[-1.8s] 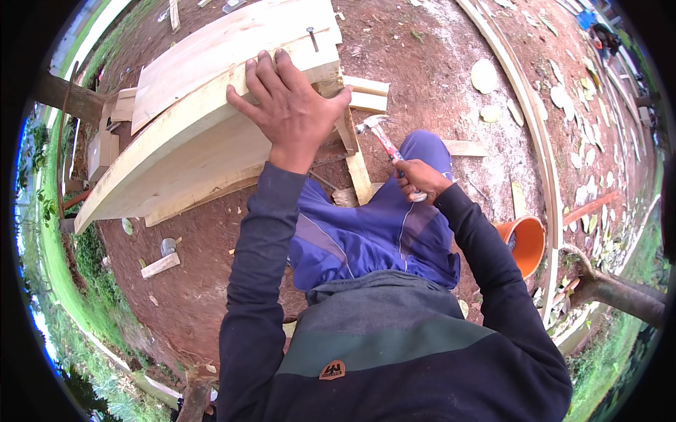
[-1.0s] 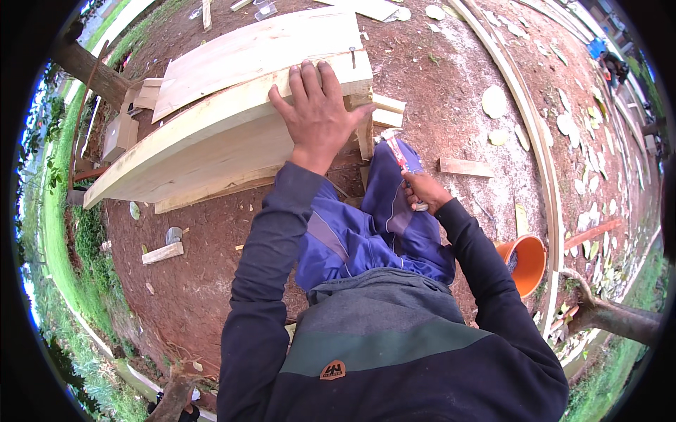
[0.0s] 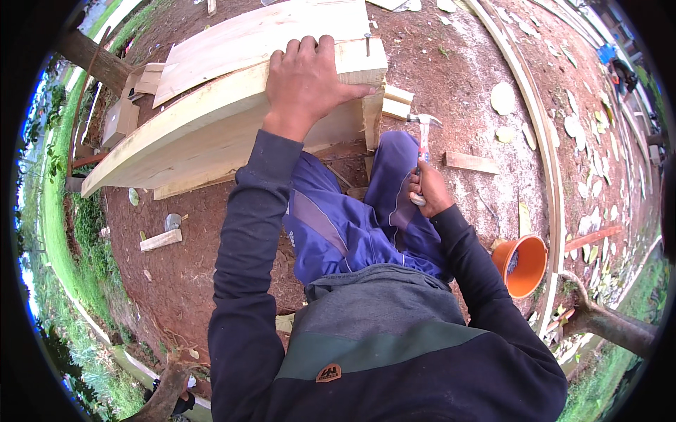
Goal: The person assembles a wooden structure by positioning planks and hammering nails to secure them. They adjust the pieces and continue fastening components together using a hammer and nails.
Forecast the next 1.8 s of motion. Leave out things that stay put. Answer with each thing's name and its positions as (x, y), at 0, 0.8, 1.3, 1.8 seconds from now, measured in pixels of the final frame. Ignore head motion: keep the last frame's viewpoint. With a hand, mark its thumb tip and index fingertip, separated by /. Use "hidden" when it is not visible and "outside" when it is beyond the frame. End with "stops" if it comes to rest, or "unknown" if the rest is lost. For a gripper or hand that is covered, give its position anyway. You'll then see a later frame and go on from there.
claw hammer with red and blue handle: (424, 154) (440, 47) outside hidden
plywood panel with timber frame: (243, 131) (227, 132) stops
left hand: (367, 90)/(324, 48) (328, 91)/(329, 40) (316, 77)/(311, 59) (314, 74)/(309, 57)
right hand: (417, 160)/(411, 171) (490, 108)/(509, 123) (545, 58)/(537, 88) (622, 56)/(600, 62)

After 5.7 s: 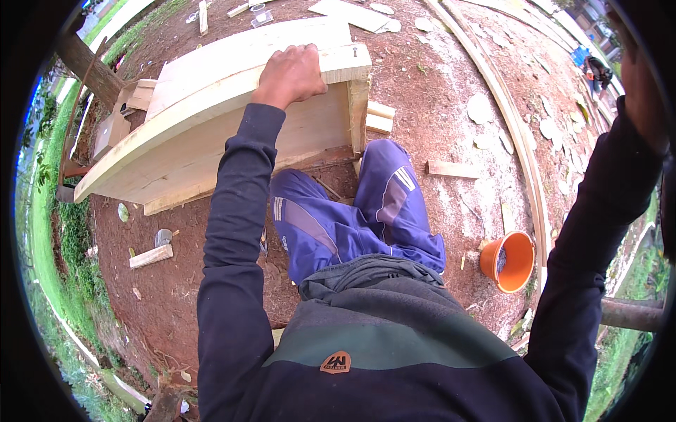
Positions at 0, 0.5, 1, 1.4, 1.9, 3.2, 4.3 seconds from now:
claw hammer with red and blue handle: hidden hidden hidden hidden hidden (443, 86) (462, 211)
plywood panel with timber frame: (227, 139) (229, 138) (232, 140) (229, 140) (228, 140) (225, 139) (272, 126)
left hand: (316, 80)/(307, 63) (319, 78)/(309, 61) (320, 77)/(312, 60) (319, 80)/(310, 61) (318, 78)/(308, 60) (313, 84)/(302, 61) (293, 101)/(285, 66)

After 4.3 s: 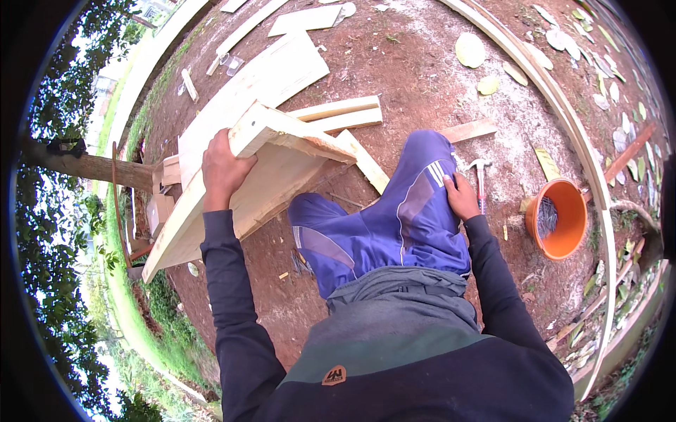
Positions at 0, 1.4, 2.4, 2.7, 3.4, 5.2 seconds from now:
plywood panel with timber frame: (245, 185) (239, 193) (233, 201) (239, 194) (232, 202) (270, 251)
left hand: (251, 156)/(230, 132) (256, 154)/(236, 127) (230, 178)/(195, 159) (218, 190)/(187, 169) (246, 175)/(226, 146) (264, 313)/(271, 301)
right hand: (446, 178)/(455, 173) (411, 166)/(414, 151) (424, 170)/(432, 158) (453, 180)/(468, 165) (427, 168)/(437, 155) (279, 145)/(282, 151)

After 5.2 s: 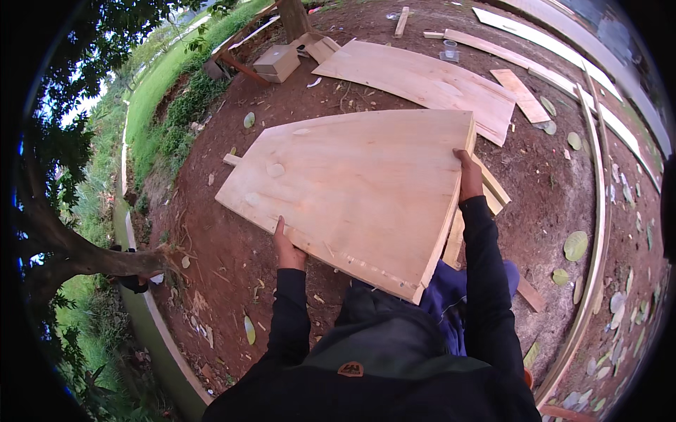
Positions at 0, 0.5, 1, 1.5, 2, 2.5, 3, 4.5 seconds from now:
plywood panel with timber frame: (354, 190) (349, 141) (395, 84) (449, 142) (457, 171) (447, 173) (405, 166) (409, 140)
left hand: (282, 215)/(293, 214) (286, 212)/(303, 197) (358, 148)/(380, 138) (397, 162)/(403, 170) (436, 103)/(426, 80) (431, 156)/(431, 113) (392, 149)/(385, 109) (436, 134)/(442, 93)
right hand: (456, 151)/(447, 153) (441, 60)/(445, 65) (463, 71)/(482, 26) (521, 200)/(545, 179) (507, 232)/(523, 223) (501, 246)/(511, 229) (481, 217)/(493, 198) (493, 188)/(499, 175)

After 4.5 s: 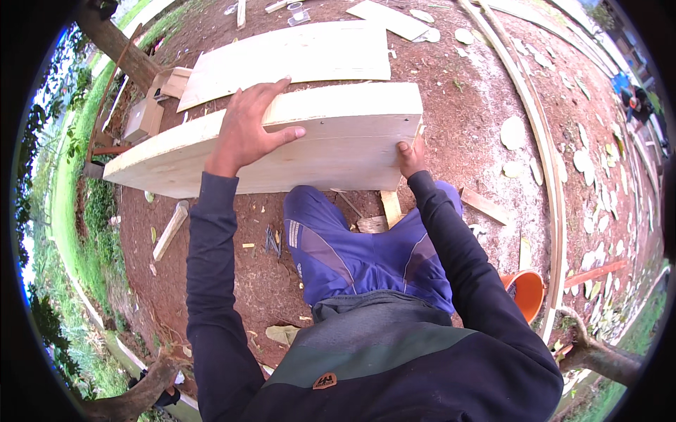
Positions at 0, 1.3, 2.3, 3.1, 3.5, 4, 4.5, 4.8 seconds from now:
plywood panel with timber frame: (283, 150) (316, 144) (257, 162) (263, 157) (257, 159) (266, 156) (277, 160) (275, 159)
left hand: (305, 132)/(289, 81) (397, 137)/(377, 86) (251, 216)/(254, 223) (282, 236)/(284, 236) (275, 233)/(276, 232) (284, 255)/(284, 257) (292, 260)/(292, 261) (284, 244)/(283, 243)
right hand: (399, 143)/(400, 121) (438, 82)/(405, 82) (401, 79)/(396, 81) (414, 82)/(406, 82) (408, 79)/(398, 79) (415, 77)/(406, 76) (423, 69)/(414, 67) (426, 70)/(414, 70)

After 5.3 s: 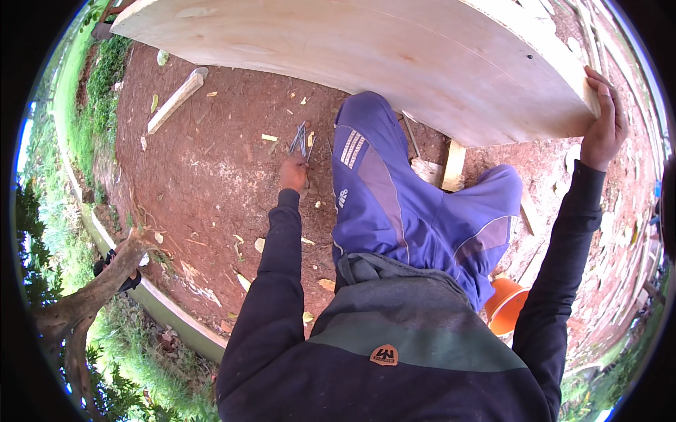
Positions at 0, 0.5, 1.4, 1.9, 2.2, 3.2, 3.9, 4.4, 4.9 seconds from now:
claw hammer with red and blue handle: (539, 257) (539, 257) (539, 257) (539, 257) (539, 257) (539, 257) (488, 237) (486, 235) (584, 237)
plywood panel with timber frame: (370, 47) (372, 50) (379, 44) (404, 56) (407, 42) (385, 39) (375, 32) stops
long steel nail: hidden hidden (317, 149) (314, 125) (310, 91) (596, 55) (593, 60) (592, 65) (599, 68)
left hand: (307, 163)/(304, 159) (312, 156)/(314, 156) (314, 152)/(313, 150) (310, 146)/(308, 144) (305, 93)/(305, 81) (594, 76)/(591, 65) (591, 78)/(588, 73) stops
right hand: (605, 88)/(589, 74) (606, 89)/(592, 74) (599, 89)/(583, 77) (592, 93)/(578, 78) (622, 117)/(595, 77) (596, 104)/(579, 76) (469, 244)/(482, 247) (470, 244)/(477, 249) (561, 253)/(557, 245)

